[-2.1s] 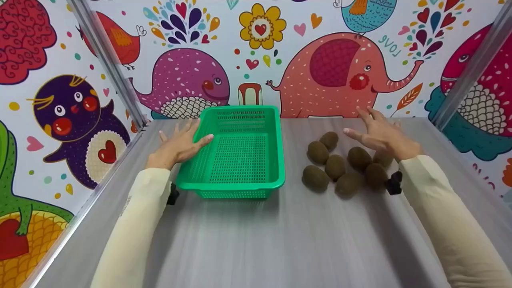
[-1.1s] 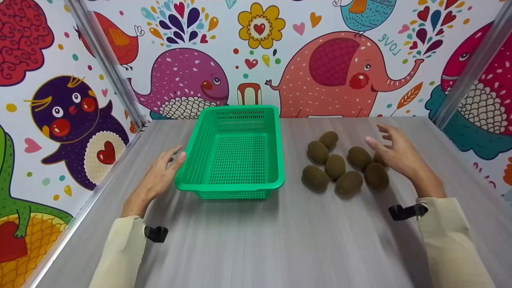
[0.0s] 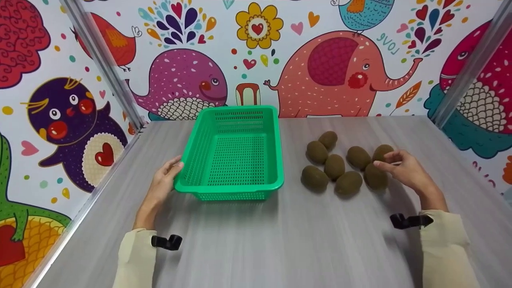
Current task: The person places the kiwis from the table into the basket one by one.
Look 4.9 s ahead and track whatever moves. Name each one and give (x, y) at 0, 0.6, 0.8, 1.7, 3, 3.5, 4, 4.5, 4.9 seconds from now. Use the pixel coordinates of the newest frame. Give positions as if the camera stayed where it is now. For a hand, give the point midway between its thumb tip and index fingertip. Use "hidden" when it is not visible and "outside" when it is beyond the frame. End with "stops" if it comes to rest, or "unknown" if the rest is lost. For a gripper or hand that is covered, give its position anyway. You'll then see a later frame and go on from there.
brown kiwi: (375, 176) (375, 176) (375, 176) (371, 172) (357, 158) (347, 143) (331, 133) (313, 131) (296, 129)
right hand: (379, 163) (379, 172) (377, 175) (371, 170) (358, 154) (351, 138) (334, 129) (315, 125) (297, 124)

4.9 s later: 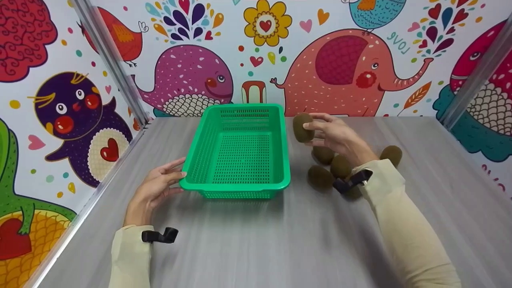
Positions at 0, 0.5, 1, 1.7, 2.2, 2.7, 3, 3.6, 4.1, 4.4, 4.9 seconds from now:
brown kiwi: (303, 128) (287, 128) (275, 127) (259, 127) (252, 129) (251, 132) (250, 131) (227, 140) stops
right hand: (304, 123) (289, 125) (275, 124) (262, 123) (252, 126) (252, 129) (252, 129) (256, 132) (251, 126) (250, 126) (255, 124)

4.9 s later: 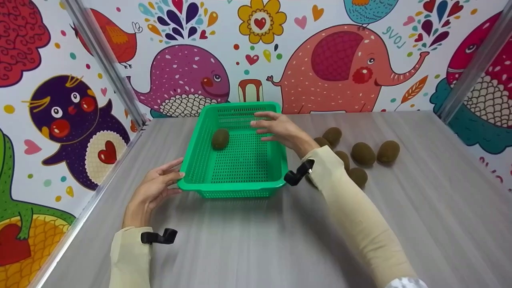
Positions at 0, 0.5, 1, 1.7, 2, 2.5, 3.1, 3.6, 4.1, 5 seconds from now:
right hand: (252, 123) (267, 118) (296, 118) (331, 118) (347, 117) (372, 119) (394, 124) (399, 130) (400, 138) (389, 147)

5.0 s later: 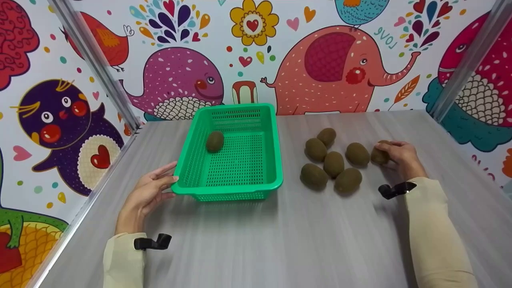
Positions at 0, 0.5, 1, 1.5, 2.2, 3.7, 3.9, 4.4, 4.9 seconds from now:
brown kiwi: (381, 153) (381, 153) (381, 150) (379, 147) (370, 136) (339, 126) (332, 125) (316, 125) (301, 124)
right hand: (383, 147) (379, 151) (380, 147) (378, 143) (371, 131) (340, 119) (334, 118) (316, 119) (302, 120)

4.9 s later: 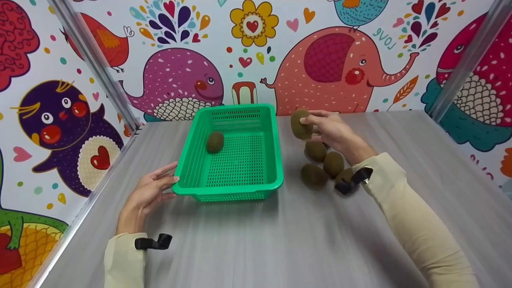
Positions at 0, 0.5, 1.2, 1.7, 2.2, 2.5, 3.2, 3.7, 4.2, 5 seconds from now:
brown kiwi: (302, 124) (292, 123) (270, 123) (262, 123) (254, 123) (251, 124) (246, 131) (246, 137) (237, 145) (237, 145)
right hand: (302, 120) (292, 119) (270, 120) (261, 121) (252, 121) (249, 122) (246, 128) (247, 134) (248, 134) (244, 126)

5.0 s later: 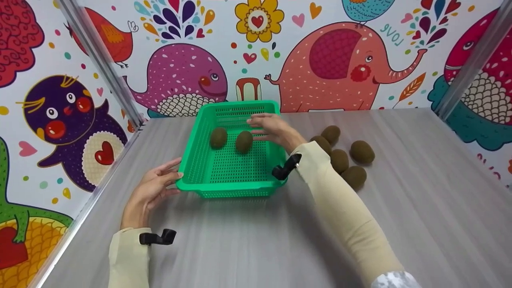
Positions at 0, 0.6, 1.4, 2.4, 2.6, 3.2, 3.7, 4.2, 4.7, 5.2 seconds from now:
right hand: (248, 122) (251, 120) (275, 118) (310, 128) (321, 125) (340, 123) (357, 125) (367, 125) (371, 131) (368, 141)

